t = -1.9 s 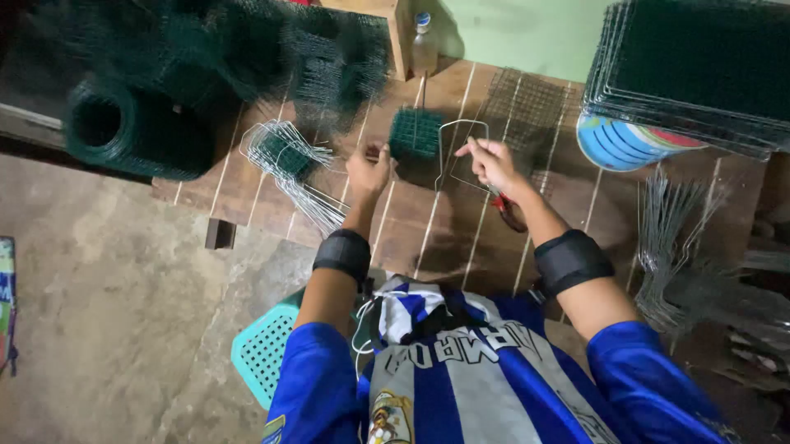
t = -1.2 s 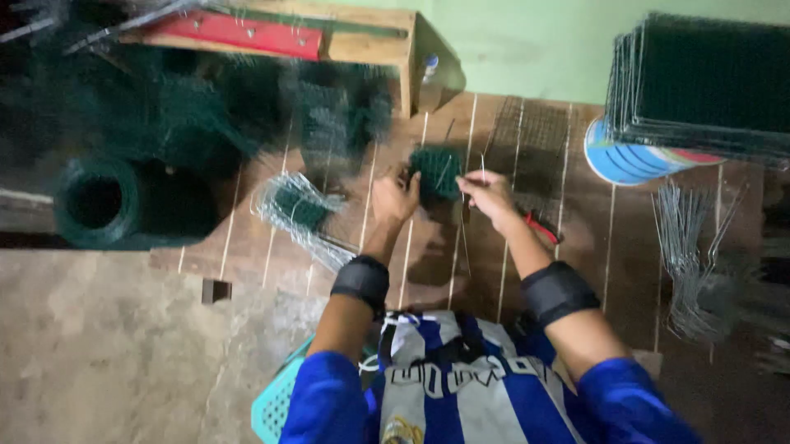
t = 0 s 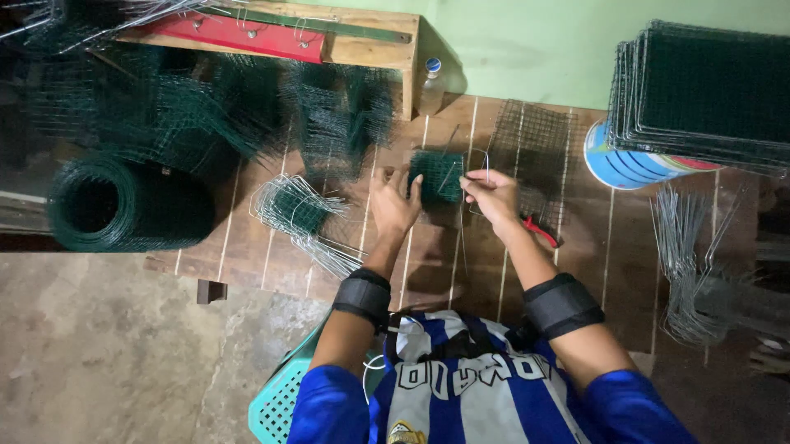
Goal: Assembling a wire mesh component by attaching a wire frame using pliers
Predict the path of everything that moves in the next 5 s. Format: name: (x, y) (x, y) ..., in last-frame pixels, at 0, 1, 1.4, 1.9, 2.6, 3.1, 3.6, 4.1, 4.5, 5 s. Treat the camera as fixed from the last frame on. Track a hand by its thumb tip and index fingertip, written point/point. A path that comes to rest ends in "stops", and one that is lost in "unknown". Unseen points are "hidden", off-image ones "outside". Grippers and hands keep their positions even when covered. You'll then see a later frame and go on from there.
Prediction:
U-shaped silver wire frame: (475, 185) (550, 160) (571, 151) (571, 157) (563, 143) (543, 136) (544, 140) (544, 140) (546, 144) (546, 175)
small green wire mesh piece: (397, 185) (422, 126) (465, 115) (537, 134) (546, 160) (539, 154) (540, 157) (539, 159) (541, 162) (533, 177)
left hand: (417, 177)/(406, 164) (413, 138)/(402, 122) (436, 137)/(423, 123) (502, 150)/(494, 132) (512, 167)/(509, 144) (501, 163)/(496, 137) (505, 165)/(501, 138) (504, 170)/(508, 148) (505, 174)/(510, 155) (483, 157)/(491, 147)
right hand: (463, 180)/(466, 176) (556, 137)/(529, 131) (594, 149)/(587, 188) (610, 172)/(606, 209) (602, 145)/(606, 127) (597, 168)/(583, 158) (568, 184)/(565, 176) (568, 186)/(566, 180) (567, 190)/(567, 181) (574, 205)/(568, 204)

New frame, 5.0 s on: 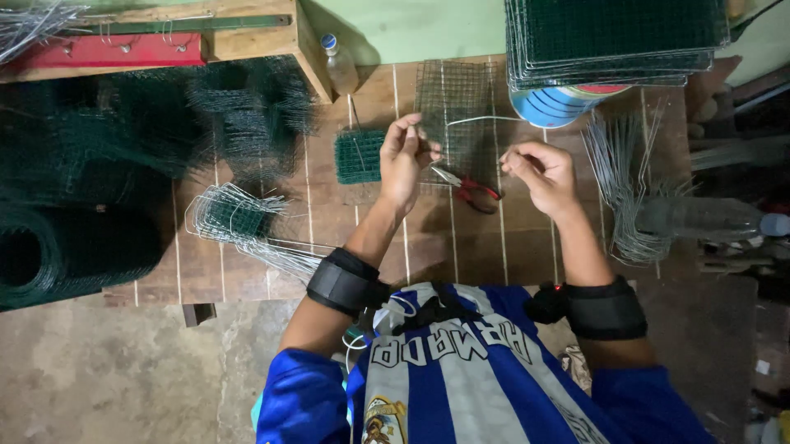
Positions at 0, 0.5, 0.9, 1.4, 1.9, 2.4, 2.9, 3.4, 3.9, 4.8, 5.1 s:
U-shaped silver wire frame: (479, 133) (440, 128) (441, 130) (449, 136) (459, 135) (452, 127) (451, 129) (455, 133) (464, 129) (464, 136) (459, 137)
small green wire mesh piece: (467, 138) (443, 138) (442, 138) (448, 140) (457, 140) (453, 132) (452, 134) (455, 137) (464, 133) (464, 140) (459, 140)
left hand: (413, 129)/(419, 117) (385, 118)/(478, 129) (400, 124)/(457, 120) (385, 125)/(441, 126) (387, 122)/(427, 120) (412, 130)/(440, 118) (428, 143)/(442, 122) (432, 154)/(442, 128) (429, 177)/(439, 134) (435, 171)/(442, 141) (442, 172)/(442, 142)
right hand: (512, 157)/(507, 158) (480, 164)/(473, 166) (480, 165)/(473, 167) (485, 168)/(478, 171) (491, 167)/(485, 172) (487, 164)/(483, 165) (486, 168)/(483, 157) (488, 169)/(487, 169) (495, 167)/(489, 164) (496, 173)/(493, 167) (491, 176)/(491, 170)

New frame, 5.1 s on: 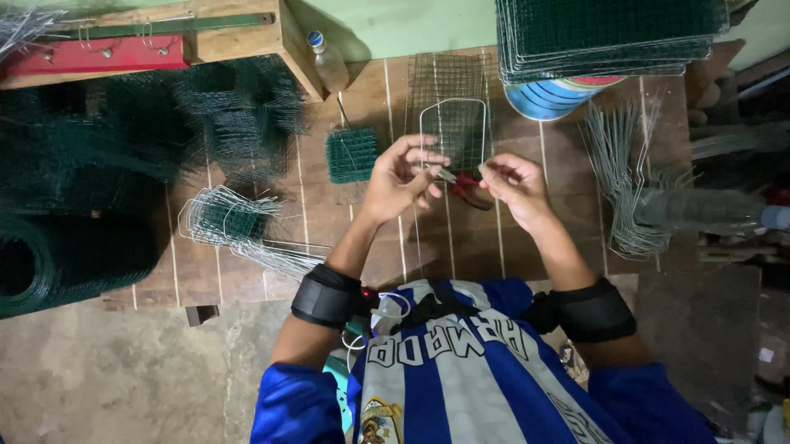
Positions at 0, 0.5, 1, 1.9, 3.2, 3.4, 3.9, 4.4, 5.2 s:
left hand: (435, 170)/(433, 140) (431, 167)/(424, 132) (422, 173)/(425, 139) (427, 166)/(425, 147) (408, 164)/(404, 137) (407, 165)/(411, 150) (407, 170)/(419, 158) (413, 179)/(417, 167) (417, 181)/(417, 169)

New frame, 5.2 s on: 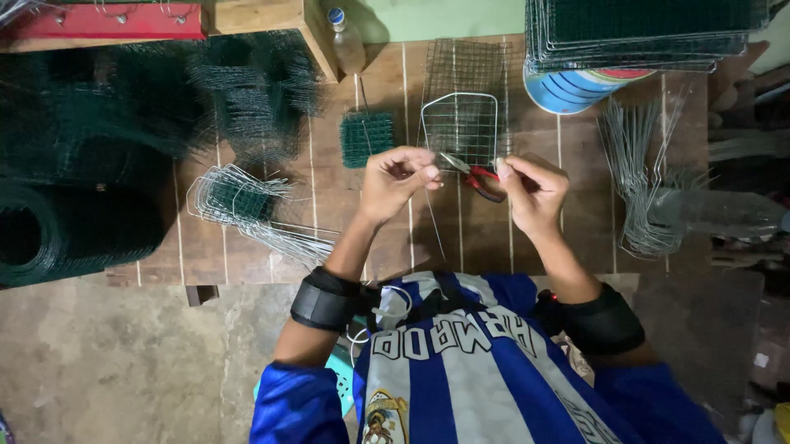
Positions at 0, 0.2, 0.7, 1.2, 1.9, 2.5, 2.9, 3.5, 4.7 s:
left hand: (431, 170)/(431, 157) (435, 165)/(433, 163) (439, 158)/(427, 155) (434, 164)/(421, 164) (423, 169)/(428, 162) (419, 168)/(415, 148) (422, 167)/(424, 148) (423, 167)/(428, 153) (429, 173)/(439, 165)
right hand: (502, 166)/(503, 161) (499, 167)/(499, 161) (499, 171)/(494, 163) (499, 171)/(491, 167) (501, 166)/(493, 163) (497, 163)/(490, 160) (499, 163)/(498, 161) (492, 167)/(483, 138) (500, 159)/(496, 164)

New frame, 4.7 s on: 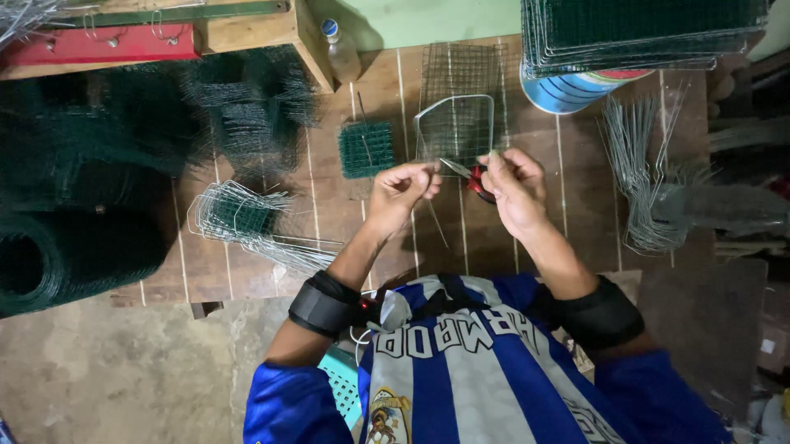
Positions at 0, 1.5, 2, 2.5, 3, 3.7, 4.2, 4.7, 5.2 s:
U-shaped silver wire frame: (456, 128) (452, 125) (449, 128) (446, 127) (456, 130) (461, 118) (461, 127) (472, 125) (471, 123)
left hand: (426, 176)/(435, 168) (428, 172)/(434, 164) (423, 171)/(428, 165) (412, 179)/(422, 174) (418, 173)/(415, 146) (426, 160)/(425, 142) (426, 165)/(425, 148) (428, 170)/(420, 139) (426, 166)/(428, 157)
right hand: (496, 160)/(492, 165) (495, 156)/(481, 159) (486, 162)/(475, 163) (493, 157)/(482, 162) (497, 157)/(482, 165) (489, 161)/(477, 157) (486, 168)/(477, 169) (494, 165)/(488, 166) (492, 164)/(487, 168)

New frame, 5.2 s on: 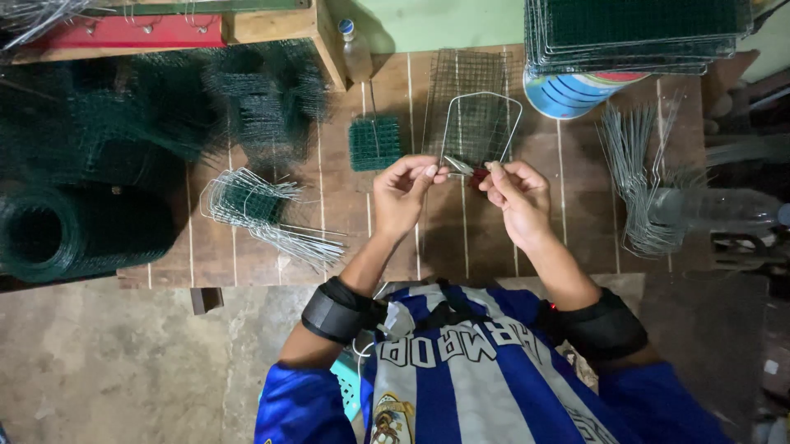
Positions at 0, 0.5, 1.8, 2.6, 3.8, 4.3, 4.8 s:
U-shaped silver wire frame: (479, 128) (477, 133) (477, 129) (479, 131) (457, 140) (453, 134) (453, 131)
small green wire mesh piece: (478, 132) (476, 135) (476, 132) (479, 134) (458, 143) (454, 137) (454, 134)
left hand: (433, 169)/(435, 160) (431, 174)/(435, 167) (441, 157)/(438, 156) (439, 162)/(443, 163) (454, 169)/(459, 164) (449, 162)/(452, 160) (448, 161)/(449, 162)

